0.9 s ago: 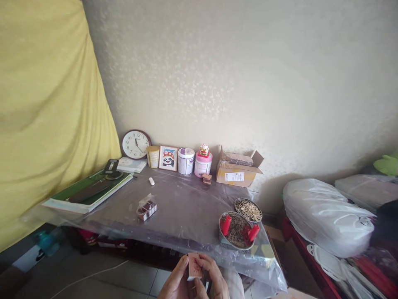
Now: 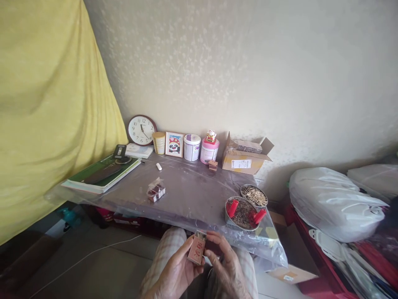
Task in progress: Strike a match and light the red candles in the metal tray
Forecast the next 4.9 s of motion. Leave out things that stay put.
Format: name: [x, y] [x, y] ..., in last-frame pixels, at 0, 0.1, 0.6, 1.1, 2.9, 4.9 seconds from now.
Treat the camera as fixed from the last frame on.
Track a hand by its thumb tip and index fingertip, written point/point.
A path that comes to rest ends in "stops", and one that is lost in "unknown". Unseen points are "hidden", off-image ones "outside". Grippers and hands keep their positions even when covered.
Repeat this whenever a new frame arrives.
small brown matchbox: [197, 249] [196, 252] [194, 262] [193, 266] [188, 251] [206, 238]
left hand: [194, 238]/[203, 236] [194, 240]/[202, 241] [195, 246]/[204, 251] [194, 248]/[203, 248] [190, 235]/[193, 241] [203, 239]/[206, 231]
right hand: [205, 256]/[206, 236] [209, 249]/[205, 243] [205, 254]/[200, 257] [209, 256]/[204, 259] unknown

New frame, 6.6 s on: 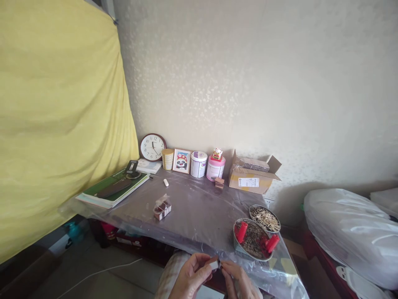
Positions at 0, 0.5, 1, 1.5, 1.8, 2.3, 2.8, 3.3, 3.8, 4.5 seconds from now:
small brown matchbox: [212, 264] [214, 265] [217, 260] [218, 260] [219, 258] [217, 257] [211, 259] stops
wooden matchstick: hidden [222, 266] [226, 258] [239, 252] [238, 254] [224, 254] [248, 245] [257, 242] [255, 235] [254, 229]
left hand: [210, 265]/[210, 261] [215, 264]/[216, 263] [214, 260]/[217, 261] [215, 258]/[218, 258] [215, 258]/[218, 258] [214, 258]/[217, 257] [207, 258]/[211, 258] stops

